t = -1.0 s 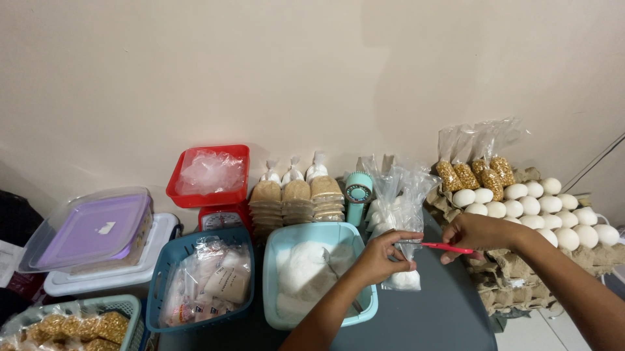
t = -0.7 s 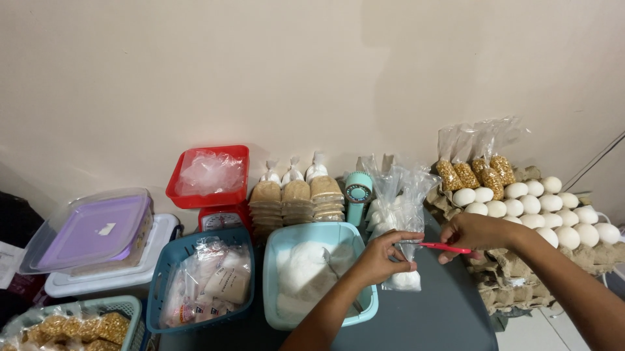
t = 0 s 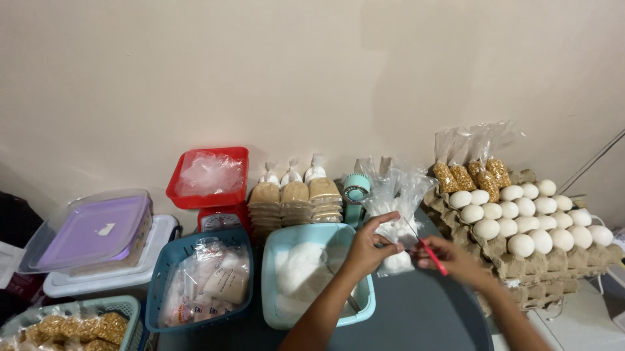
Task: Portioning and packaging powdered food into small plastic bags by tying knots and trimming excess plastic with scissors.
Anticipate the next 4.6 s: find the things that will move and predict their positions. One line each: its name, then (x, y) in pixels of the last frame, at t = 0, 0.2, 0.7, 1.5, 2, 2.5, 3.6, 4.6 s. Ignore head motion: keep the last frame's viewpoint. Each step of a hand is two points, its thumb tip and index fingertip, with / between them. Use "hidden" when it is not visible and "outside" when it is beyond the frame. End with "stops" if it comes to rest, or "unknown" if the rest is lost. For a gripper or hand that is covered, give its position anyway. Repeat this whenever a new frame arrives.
red-handled scissors: (431, 254) (408, 257) (408, 252) (408, 252) (407, 252) (407, 254) (411, 257) (414, 256)
small knotted bag of white powder: (395, 261) (391, 258) (389, 255) (390, 256) (389, 256) (387, 256) (391, 258) (301, 151)
clear plastic bag offcut: (398, 225) (390, 225) (362, 206) (224, 161) hidden hidden hidden hidden
left hand: (403, 247)/(397, 215) (399, 244)/(393, 214) (369, 206)/(366, 218) (221, 165)/(223, 153) (221, 176)/(229, 156) (221, 159)/(223, 171) (389, 239)/(400, 238) (301, 138)/(301, 126)
right hand: (417, 266)/(414, 257) (392, 267)/(395, 250) (391, 260)/(397, 250) (391, 261)/(395, 246) (391, 261)/(395, 246) (389, 262)/(393, 246) (394, 263)/(395, 246) (399, 259)/(396, 246)

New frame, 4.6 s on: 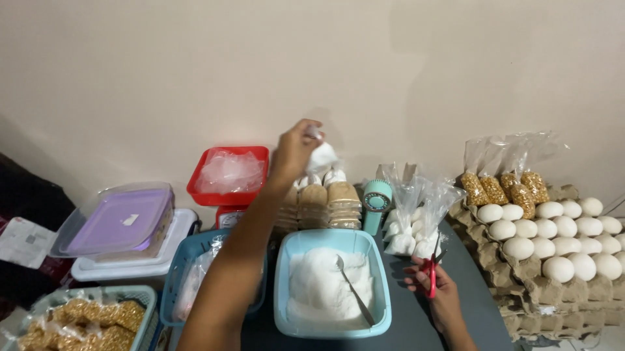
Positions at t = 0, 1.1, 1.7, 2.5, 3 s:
small knotted bag of white powder: (320, 154) (303, 152) (298, 163) hidden hidden
left hand: (320, 141)/(321, 129) (300, 140)/(305, 131) (295, 149)/(303, 147) (296, 178)/(297, 182) (290, 178)/(292, 181)

